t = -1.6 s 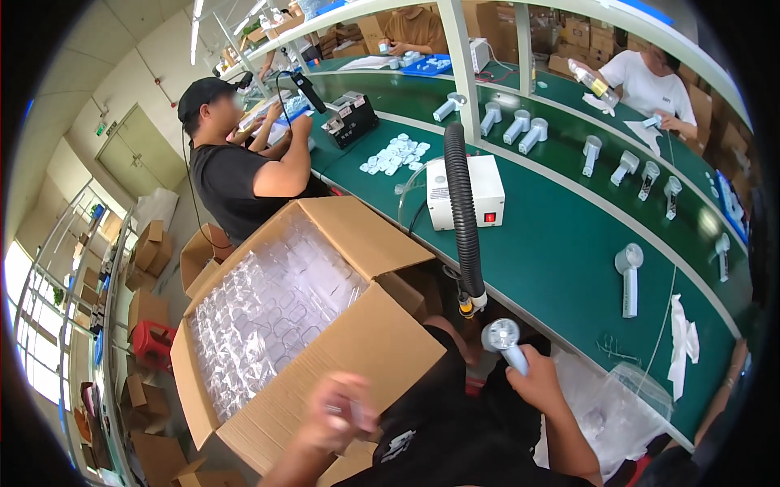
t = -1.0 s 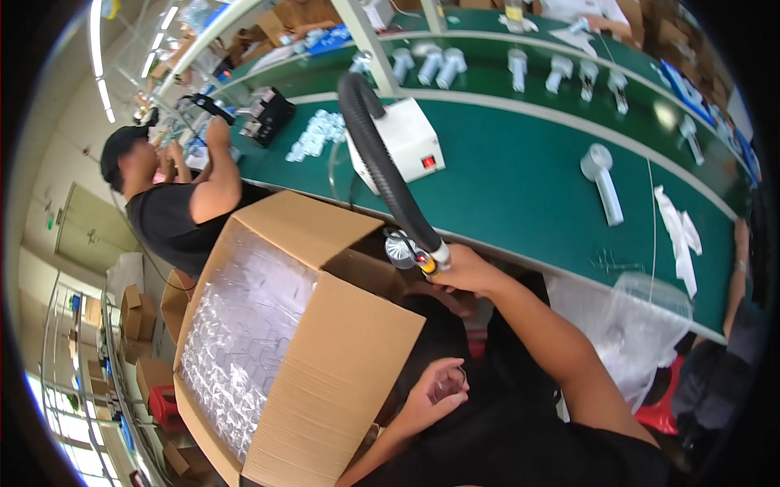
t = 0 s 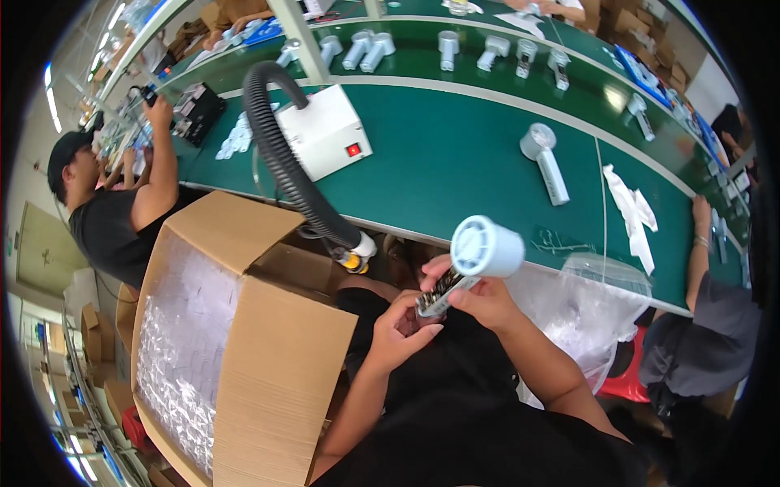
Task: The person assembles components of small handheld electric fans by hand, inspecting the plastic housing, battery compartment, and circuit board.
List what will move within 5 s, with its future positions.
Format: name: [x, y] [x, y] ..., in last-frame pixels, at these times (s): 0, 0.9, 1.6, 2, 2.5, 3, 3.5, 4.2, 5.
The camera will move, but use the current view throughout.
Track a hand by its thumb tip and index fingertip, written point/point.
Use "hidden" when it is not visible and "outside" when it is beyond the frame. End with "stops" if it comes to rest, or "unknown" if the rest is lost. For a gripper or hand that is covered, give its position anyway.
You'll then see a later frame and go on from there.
light blue handheld fan: [469, 264] [433, 346] [419, 359] [416, 360] [408, 359] [424, 359] [424, 361] [426, 353] [465, 44]
clear plastic cover: [423, 314] [452, 357] hidden hidden hidden hidden [435, 353] [442, 349] hidden
left hand: [438, 328]/[432, 300] [409, 317]/[433, 309] [415, 327]/[435, 331] [419, 331]/[441, 335] [411, 332]/[432, 337] [412, 327]/[432, 330] [386, 328]/[415, 325] [383, 322]/[415, 318] [405, 362]/[417, 344]
right hand: [453, 299]/[437, 275] [450, 365]/[450, 358] [435, 372]/[451, 357] [434, 371]/[456, 359] [427, 367]/[445, 358] [436, 369]/[451, 356] [464, 351]/[442, 351] [463, 360]/[443, 337] [468, 68]/[475, 54]

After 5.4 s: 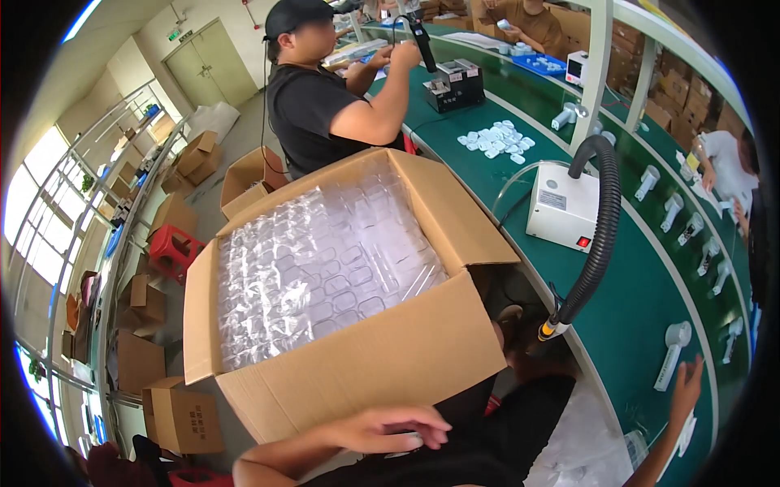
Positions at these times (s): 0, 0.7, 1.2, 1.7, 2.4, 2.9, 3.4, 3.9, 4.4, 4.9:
light blue handheld fan: [673, 352] [640, 376] [533, 327] [575, 417] [599, 377] [601, 395] [615, 389] [549, 395] [542, 411] [502, 434]
clear plastic cover: hidden [377, 181] [321, 346] [537, 371] [516, 414] [520, 421] [532, 425] [526, 418] [539, 433] hidden
left hand: [414, 445]/[443, 429] [388, 206]/[386, 198] [316, 324]/[336, 302] [546, 368]/[550, 351] [525, 388]/[539, 399] [527, 395]/[543, 407] [541, 396]/[551, 408] [540, 386]/[551, 380] [516, 373]/[538, 385] [505, 421]/[512, 418]
right hand: [685, 364]/[697, 351] [635, 387]/[634, 384] [531, 349]/[530, 339] [562, 438]/[563, 421] [584, 397]/[579, 371] [581, 418]/[576, 387] [603, 413]/[591, 372] [545, 437]/[566, 383] [536, 439]/[554, 415] [502, 451]/[513, 445]

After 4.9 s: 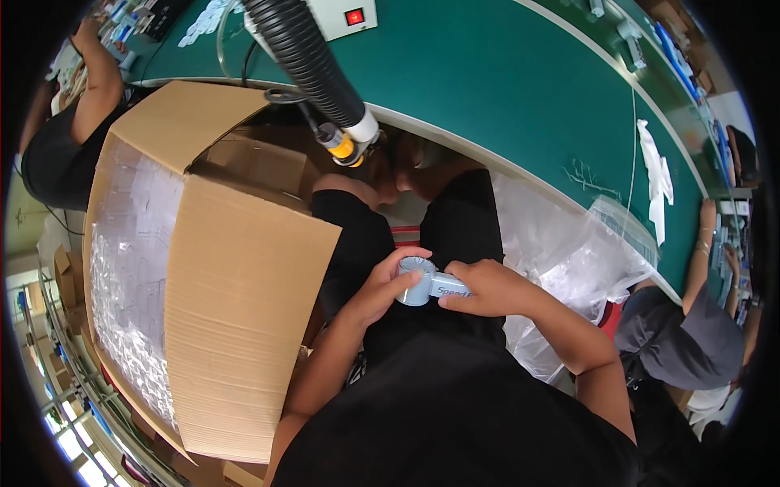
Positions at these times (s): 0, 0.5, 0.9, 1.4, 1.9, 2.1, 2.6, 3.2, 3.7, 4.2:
light blue handheld fan: [429, 282] [405, 282] [387, 278] [391, 277] [413, 273] [608, 149] [618, 9] [599, 2] stops
light blue handheld fan: outside outside outside outside outside outside outside outside hidden [230, 256]
left hand: [419, 268]/[428, 256] [402, 253]/[412, 255] [392, 251]/[402, 254] [370, 248]/[387, 250] [352, 229]/[399, 231] [361, 247]/[411, 231] [368, 258]/[382, 249] [370, 265]/[376, 253] [318, 410]/[339, 380] [158, 216]/[159, 194]
right hand: [443, 303]/[455, 283] [414, 288]/[436, 278] [398, 285]/[423, 273] [396, 287]/[402, 263] [459, 288]/[435, 285] [602, 202]/[588, 186] [603, 42]/[594, 25] outside [581, 120]/[580, 116] [370, 161]/[375, 157]

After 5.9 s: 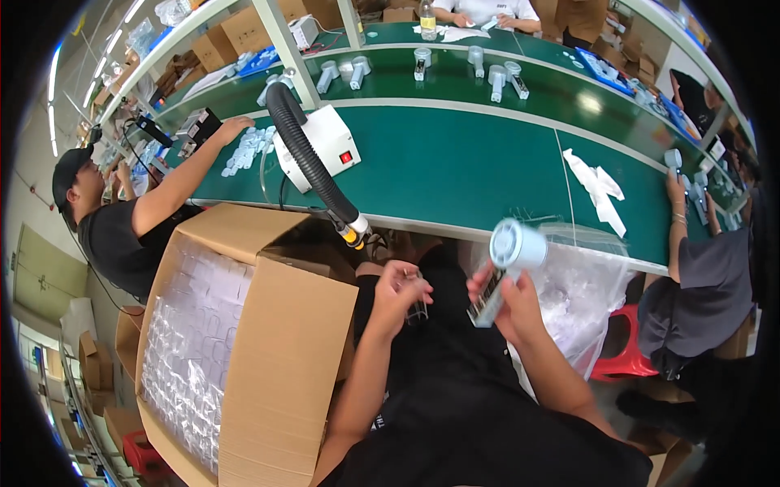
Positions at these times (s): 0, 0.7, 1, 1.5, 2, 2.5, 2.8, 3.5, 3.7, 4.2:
light blue handheld fan: [506, 265] [403, 272] [411, 273] [432, 262] [423, 268] [417, 272] [413, 272] [401, 268] [398, 287] [412, 328]
clear plastic cover: [414, 298] [402, 305] [436, 281] [450, 264] [449, 269] [445, 272] [440, 276] [444, 270] [490, 265] [373, 261]
left hand: [419, 280]/[414, 266] [392, 293]/[388, 268] [359, 264]/[392, 252] [390, 265]/[403, 252] [388, 286]/[401, 270] [384, 281]/[398, 271] [384, 279]/[398, 269] [379, 281]/[389, 272] [377, 288]/[388, 280] [402, 324]/[407, 311]
right hand: [503, 281]/[484, 265] [416, 322]/[412, 288] [441, 310]/[438, 289] [460, 277]/[461, 242] [460, 281]/[467, 245] [461, 286]/[441, 274] [458, 295]/[437, 291] [472, 282]/[455, 268] [517, 269]/[499, 245] [387, 272]/[372, 237]

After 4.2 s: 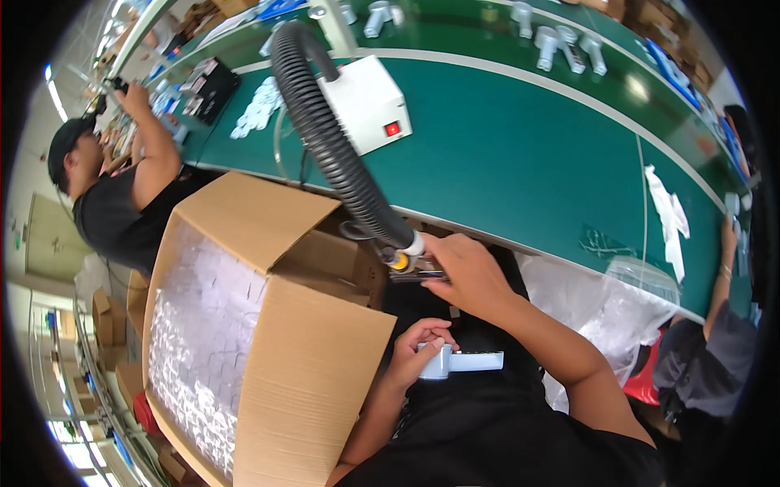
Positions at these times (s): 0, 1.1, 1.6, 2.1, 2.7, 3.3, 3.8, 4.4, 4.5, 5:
light blue handheld fan: [456, 362] [441, 367] [444, 371] [446, 370] [457, 378] [478, 409] stops
clear plastic cover: [417, 270] [403, 279] [406, 283] [413, 272] [503, 321] [487, 335] [490, 333] stops
left hand: [440, 341]/[446, 324] [416, 348]/[424, 330] [420, 353]/[429, 334] [420, 351]/[429, 332] [407, 357]/[430, 327] [451, 391]/[479, 337] [452, 390]/[481, 342] [448, 393]/[474, 339] stops
right hand: [433, 284]/[420, 240] [409, 295]/[385, 266] [410, 292]/[385, 269] [430, 305]/[413, 273] [509, 338]/[516, 299] [505, 347]/[501, 319] [506, 341]/[500, 316] [501, 352]/[485, 341] [502, 352]/[484, 342] [501, 355]/[491, 345]

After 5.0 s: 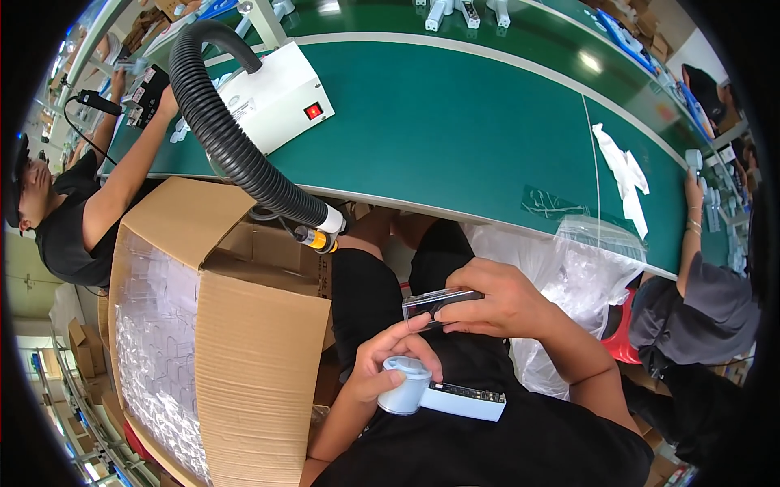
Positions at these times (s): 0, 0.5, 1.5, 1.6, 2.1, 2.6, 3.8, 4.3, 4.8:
light blue handheld fan: [434, 394] [432, 398] [412, 344] [413, 348] [412, 347] [382, 352] [376, 352] [381, 350] [362, 291]
clear plastic cover: [440, 306] [438, 309] [405, 259] [373, 252] [398, 300] [330, 462] hidden hidden hidden
clear plastic cover: hidden hidden hidden hidden hidden hidden [376, 291] [385, 253] [478, 235]
left hand: [400, 377]/[425, 315] [400, 385]/[423, 319] [380, 328]/[381, 292] [380, 331]/[382, 298] [384, 327]/[387, 307] [365, 342]/[367, 321] [336, 344]/[350, 325] [336, 347]/[358, 325] [340, 293]/[362, 271]
right hand: [452, 328]/[437, 318] [451, 330]/[434, 321] [409, 283]/[400, 242] [379, 276]/[367, 237] [415, 325]/[381, 290] [344, 458]/[322, 452] [385, 260]/[380, 245] [363, 240]/[344, 232] [502, 215]/[491, 190]

